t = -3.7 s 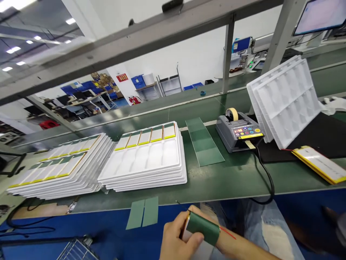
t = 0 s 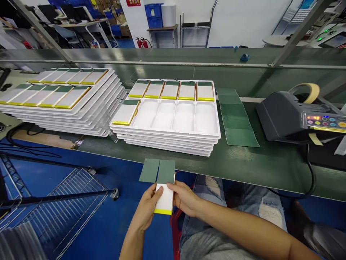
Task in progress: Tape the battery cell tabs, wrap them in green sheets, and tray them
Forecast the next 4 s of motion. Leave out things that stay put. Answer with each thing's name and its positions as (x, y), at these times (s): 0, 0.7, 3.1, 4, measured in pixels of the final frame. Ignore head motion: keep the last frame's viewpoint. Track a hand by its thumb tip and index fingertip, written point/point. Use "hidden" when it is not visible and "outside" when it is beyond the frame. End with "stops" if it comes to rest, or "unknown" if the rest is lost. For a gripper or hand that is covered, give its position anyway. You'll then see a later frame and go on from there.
silver battery cell with yellow edge: (164, 198) (170, 235) (141, 113) (140, 113)
small green wrapping sheet: (166, 172) (170, 220) (145, 102) (144, 102)
left hand: (166, 186)/(166, 183) (169, 228)/(166, 205) (145, 105)/(138, 101) (173, 117)/(170, 105)
right hand: (166, 184)/(163, 184) (180, 235)/(164, 224) (232, 174)/(230, 178) (235, 177)/(233, 181)

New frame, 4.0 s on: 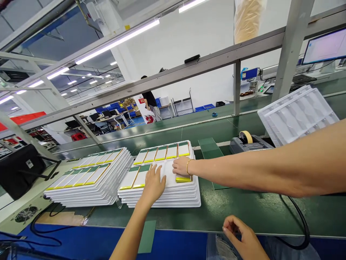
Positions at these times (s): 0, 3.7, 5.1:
right hand: (224, 226)/(227, 233) (165, 163)/(163, 154) unknown

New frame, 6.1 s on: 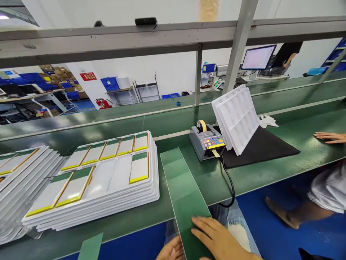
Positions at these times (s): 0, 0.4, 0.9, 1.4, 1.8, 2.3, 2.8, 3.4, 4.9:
long white backing strip: (187, 204) (198, 226) (187, 229) outside outside outside outside outside outside
wide green wrapping sheet: (175, 166) (186, 186) (176, 187) (177, 241) (156, 248) (127, 245) stops
wide green wrapping sheet: (187, 204) (196, 224) (188, 220) outside outside outside outside outside outside
wide green wrapping sheet: (197, 242) outside outside outside outside outside outside outside outside
left hand: (179, 246)/(196, 235) (194, 249)/(197, 246) (178, 240)/(169, 216) (167, 244)/(169, 258) (145, 257)/(147, 246) outside outside outside outside
right hand: outside/(190, 236) (211, 210)/(208, 193) (200, 233)/(195, 200) (184, 230)/(186, 234) (163, 245)/(162, 242) (136, 241)/outside outside outside unknown

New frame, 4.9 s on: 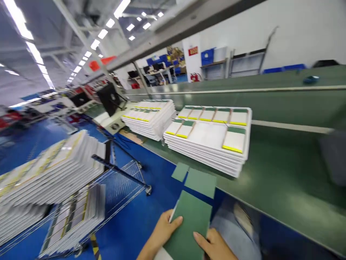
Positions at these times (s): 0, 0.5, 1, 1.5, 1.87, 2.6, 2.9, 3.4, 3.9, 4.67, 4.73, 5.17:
long white backing strip: (176, 242) (208, 252) (229, 253) (231, 253) outside outside outside outside outside outside outside outside
wide green wrapping sheet: (192, 212) (235, 211) (243, 202) (246, 200) stops
wide green wrapping sheet: (182, 246) (228, 249) (248, 239) (249, 233) (250, 233) (282, 244) (330, 238) outside outside (318, 236) (319, 236) (330, 245)
left hand: (184, 219)/(187, 219) (215, 210)/(215, 213) (228, 204)/(228, 211) (216, 199)/(226, 204) (214, 226)/(220, 229) (255, 228)/(250, 226) (286, 218)/(277, 211) (302, 226)/(291, 230) (300, 251)/(296, 255) (283, 238)/(273, 248) (289, 254)/(278, 253) unknown

